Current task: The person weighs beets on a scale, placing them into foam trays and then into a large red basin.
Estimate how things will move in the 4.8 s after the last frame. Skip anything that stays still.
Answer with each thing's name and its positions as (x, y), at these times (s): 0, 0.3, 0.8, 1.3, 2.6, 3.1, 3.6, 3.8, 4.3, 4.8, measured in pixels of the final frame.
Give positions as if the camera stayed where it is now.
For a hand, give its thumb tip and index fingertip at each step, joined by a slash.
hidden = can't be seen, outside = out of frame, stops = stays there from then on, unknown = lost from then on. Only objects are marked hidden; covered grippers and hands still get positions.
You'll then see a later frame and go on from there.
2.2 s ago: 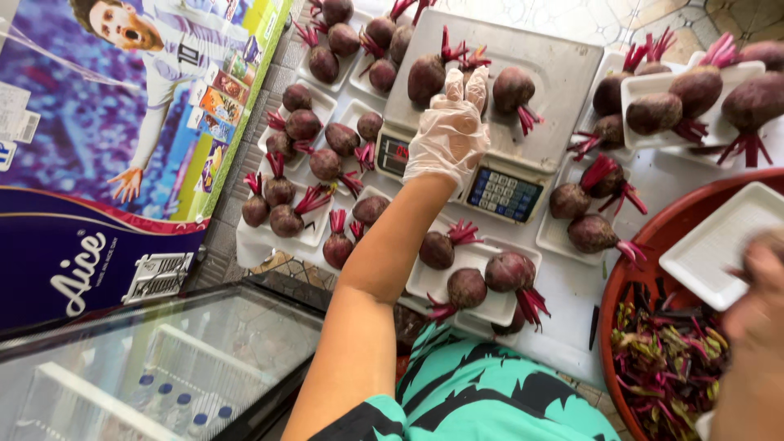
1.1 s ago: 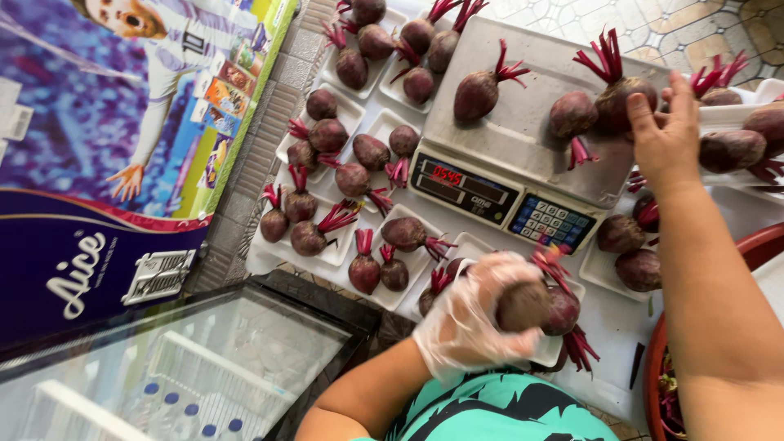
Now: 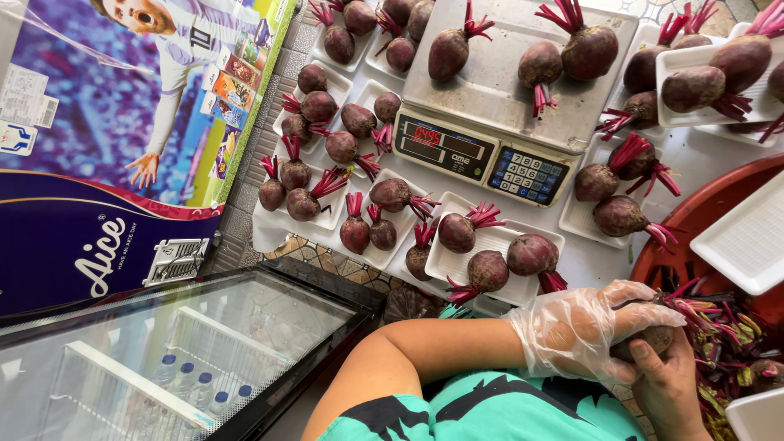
smooth oval beet: (448, 54) (448, 54) (448, 54) (482, 125) hidden hidden outside stops
rough brownish beet: (644, 333) (648, 336) (408, 98) (436, 49) (489, 44) (489, 44) (482, 54) (479, 58) (474, 66) (583, 204)
small purple beet: (539, 65) (539, 65) (539, 65) (539, 65) (539, 65) (539, 65) (547, 55) (537, 61) (503, 79) (604, 237)
large round beet with long stems: (589, 53) (589, 53) (589, 53) (589, 53) (589, 53) (589, 53) (589, 53) (589, 53) (589, 53) (655, 76)
left hand: (630, 372)/(680, 317) (636, 375)/(684, 321) (429, 109)/(394, 57) (446, 69)/(441, 17) (359, 16)/outside (489, 37)/(462, 4) (578, 64)/(530, 32) (565, 69)/(521, 40) (530, 89)/(498, 74) (631, 278)/(603, 220)
right hand: (637, 342)/(643, 306) (639, 343)/(646, 307) (481, 107)/(478, 56) (485, 154)/(492, 102) unknown

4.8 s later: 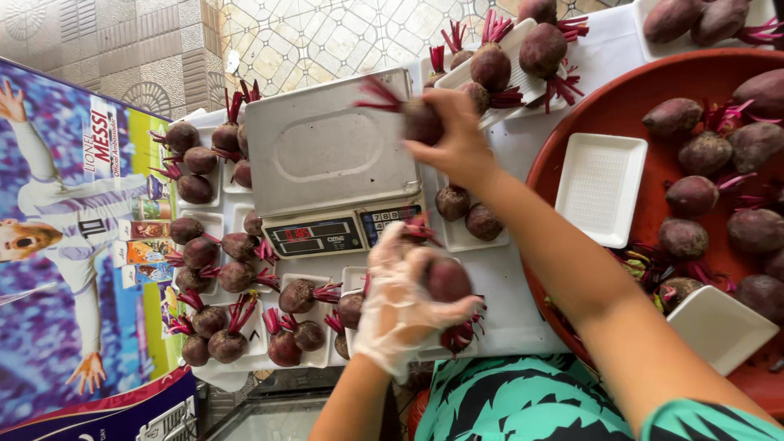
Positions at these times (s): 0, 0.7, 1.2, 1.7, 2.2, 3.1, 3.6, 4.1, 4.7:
rough brownish beet: (416, 261) (517, 223) (579, 200) stops
small purple beet: (447, 281) (614, 215) stops
large round beet with long stems: (424, 121) (625, 154) stops
round beet with short stems: hidden hidden outside (652, 283) (600, 264) (601, 241) (249, 141) (262, 137) (275, 133)
elongated purple beet: (762, 92) (762, 92) (762, 92) (762, 92) (757, 83) (676, 251) (297, 138) (318, 142) (312, 138)
left hand: (479, 312)/(440, 265) (637, 238)/(601, 185) (720, 310)/(722, 264) (672, 267)/(669, 260) (595, 244)/(624, 246) (554, 228)/(608, 233) (327, 142)/(314, 133) (344, 156)/(306, 126) (333, 165)/(304, 116)
right hand: (406, 150)/(422, 102) (712, 217)/(724, 186) (760, 283)/outside (780, 224)/outside (749, 116)/(778, 68) (712, 243)/(748, 227) unknown

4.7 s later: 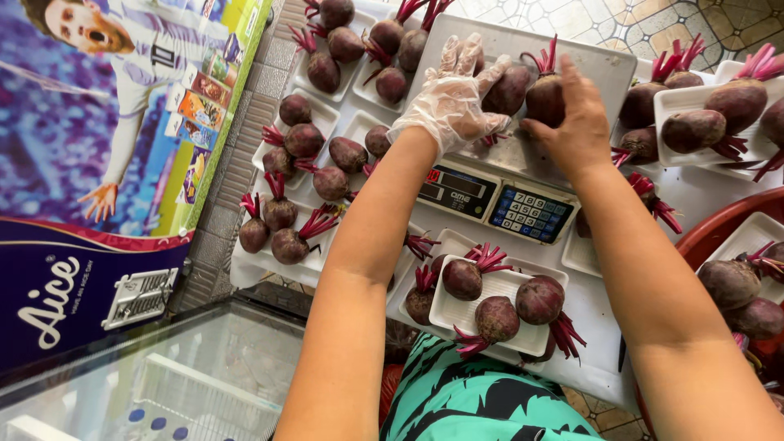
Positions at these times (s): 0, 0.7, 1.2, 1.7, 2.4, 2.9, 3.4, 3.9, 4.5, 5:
white foam tray: outside outside outside outside (743, 440) (706, 429) outside outside stops
left hand: (506, 123)/(506, 57) (466, 80)/(446, 34) (467, 73)/(447, 33) (559, 93)/(555, 67) (751, 393)/(774, 387) (669, 417)/(660, 402) (682, 391)/(690, 385) (657, 382)/(661, 373) (659, 394)/(668, 383) (630, 384)/(636, 371)
right hand: (526, 123)/(562, 59) (535, 126)/(598, 55) (533, 128)/(596, 59) (583, 280)/(606, 260) outside (757, 438)/outside outside outside outside outside

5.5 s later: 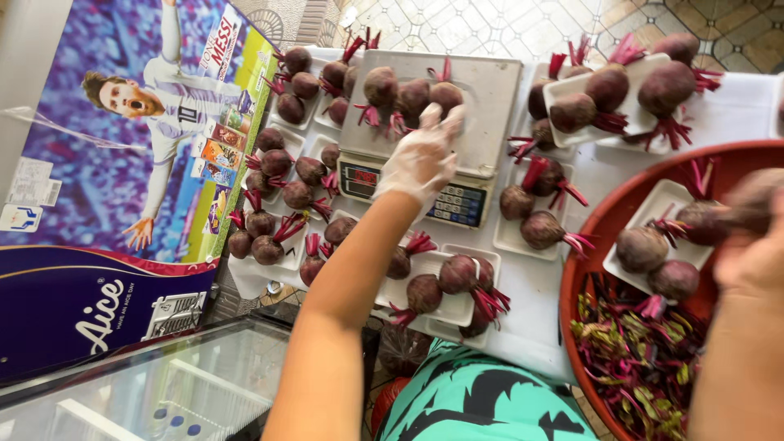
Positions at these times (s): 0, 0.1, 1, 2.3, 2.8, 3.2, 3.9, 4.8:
elongated purple beet: (414, 98) (414, 98) (414, 98) (414, 98) (414, 98) (414, 98) (352, 185) (323, 261)
round beet with pink stems: (446, 98) (445, 100) (349, 264) (370, 288) (502, 276) (551, 270) (413, 120) (418, 109)
dark beet with thin root: (757, 200) (688, 183) (463, 115) (452, 113) stops
left hand: (452, 159)/(456, 121) (455, 142)/(463, 106) (381, 281)/(359, 241) (398, 308)/(383, 264) (498, 305)/(499, 244) (427, 155)/(434, 124) (362, 209)/(338, 154) (330, 277)/(299, 235)
right hand: (728, 185)/(743, 174) (683, 181)/(704, 165) (446, 139)/(479, 76) (445, 144)/(477, 84) (499, 293)/(517, 237) (559, 287)/(568, 246) (412, 138)/(418, 102) (416, 146)/(420, 92)

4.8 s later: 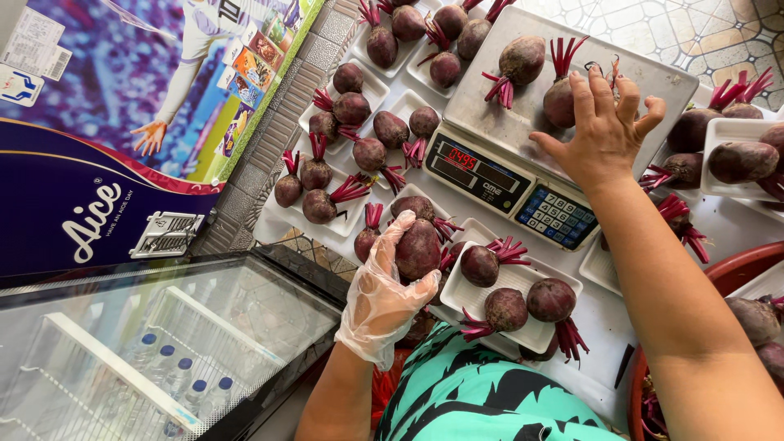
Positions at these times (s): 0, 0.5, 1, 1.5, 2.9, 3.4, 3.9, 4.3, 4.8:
elongated purple beet: (416, 249) (419, 248) (486, 249) outside outside stops
white foam tray: hidden hidden hidden outside outside outside outside outside (679, 378)
white foam tray: (769, 301) (769, 301) (769, 301) (769, 301) (769, 301) (769, 301) outside outside outside
left hand: (431, 274)/(408, 217) (431, 274)/(411, 215) (502, 286)/(488, 215) (647, 432)/(697, 375) (635, 365)/(655, 323) (688, 377)/(720, 349) (745, 328)/(776, 319) (758, 309)/outside outside
right hand: (534, 139)/(575, 78) (537, 140)/(578, 78) (497, 240)/(512, 183) (759, 365)/outside outside unknown

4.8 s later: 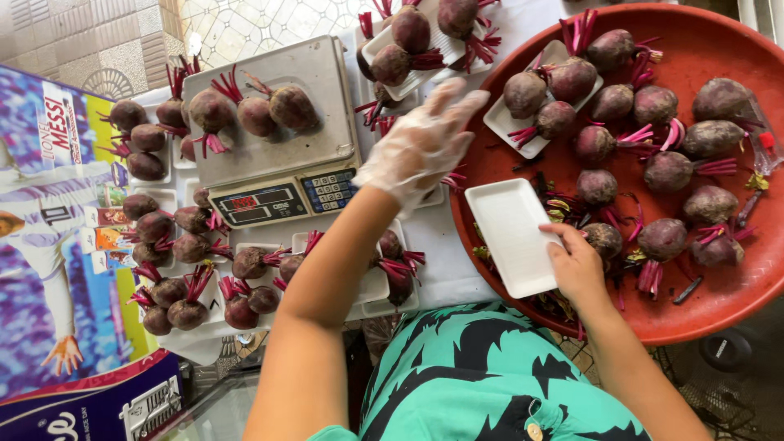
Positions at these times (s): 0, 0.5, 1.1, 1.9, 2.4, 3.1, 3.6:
round beet with short stems: (211, 110) (211, 110) (206, 113) (203, 102) (331, 124) (489, 179) (478, 188)
round beet with pink stems: (257, 115) (257, 115) (245, 112) (255, 96) (375, 131) (519, 206) (510, 209)
dark beet with thin root: (293, 108) (293, 108) (289, 115) (473, 170) (525, 208) (553, 183) (554, 183)
white foam tray: (516, 236) (542, 196) (525, 188) stops
left hand: (467, 132)/(481, 92) (153, 159)/(133, 146) (265, 121)/(242, 116) (278, 100)/(244, 96) (409, 152)/(375, 127) (517, 234)/(508, 176) (485, 244)/(477, 202)
right hand: (554, 248)/(542, 232) (529, 243)/(551, 216) (300, 146)/(289, 90) (452, 181)/(492, 148) (501, 217)/(543, 196) (542, 214)/(569, 166) (552, 210)/(578, 165)

